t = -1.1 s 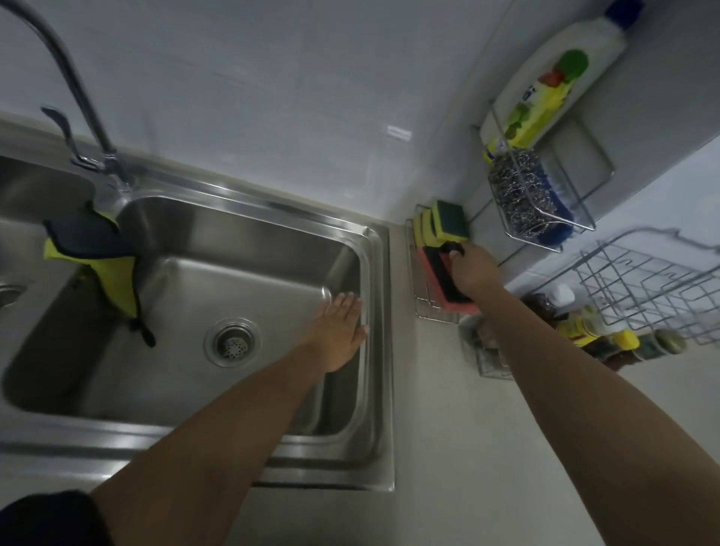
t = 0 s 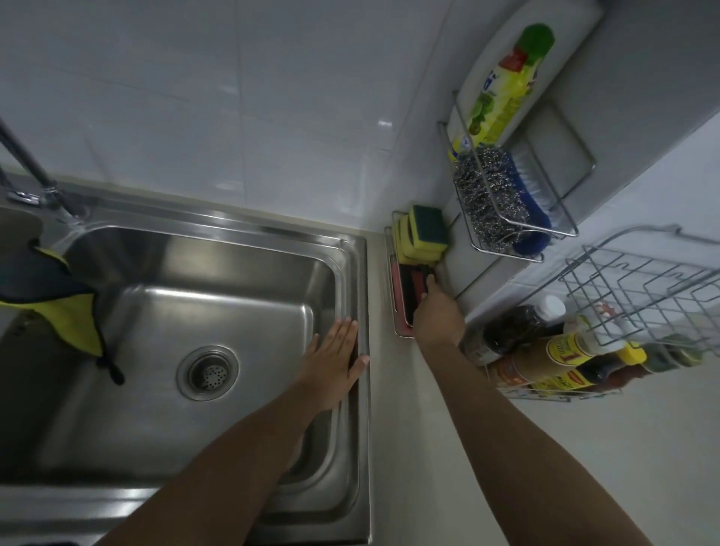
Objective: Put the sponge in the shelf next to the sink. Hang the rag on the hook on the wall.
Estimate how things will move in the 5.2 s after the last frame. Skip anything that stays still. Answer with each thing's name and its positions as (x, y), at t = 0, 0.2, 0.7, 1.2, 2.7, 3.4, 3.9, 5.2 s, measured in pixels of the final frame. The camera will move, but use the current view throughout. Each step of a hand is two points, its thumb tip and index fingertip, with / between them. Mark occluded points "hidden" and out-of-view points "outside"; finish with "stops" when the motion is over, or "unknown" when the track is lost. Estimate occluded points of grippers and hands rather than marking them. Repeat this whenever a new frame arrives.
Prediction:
yellow and gray rag: (54, 304) (54, 304) (54, 304) (54, 304) (46, 289) (48, 233) (70, 213) (156, 275)
left hand: (367, 356)/(355, 320) (366, 357)/(354, 321) (268, 351)/(271, 309) (34, 320)/(40, 277) outside outside outside (71, 165)/(78, 172)
right hand: (431, 301)/(435, 273) (429, 321)/(436, 287) (346, 351)/(369, 322) (130, 336)/(157, 302) (56, 314)/(62, 309) (36, 189)/(53, 182) (125, 179)/(129, 196) (124, 142)/(115, 135)

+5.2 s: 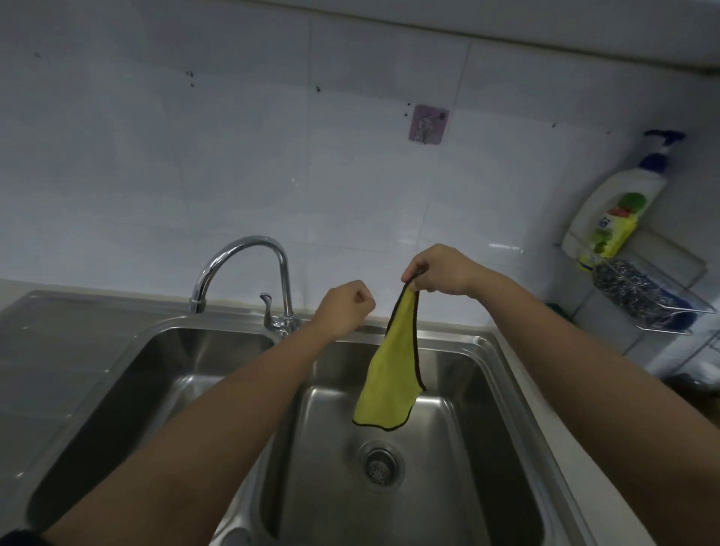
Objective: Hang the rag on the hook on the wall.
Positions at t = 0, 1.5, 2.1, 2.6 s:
yellow and gray rag: (393, 369) (390, 243) (393, 246) (392, 260)
left hand: (372, 300)/(371, 304) (387, 196)/(390, 200) (386, 205)/(389, 207) (365, 265)/(365, 267)
right hand: (411, 285)/(402, 281) (421, 158)/(417, 148) (417, 159)/(416, 158) (414, 237)/(408, 234)

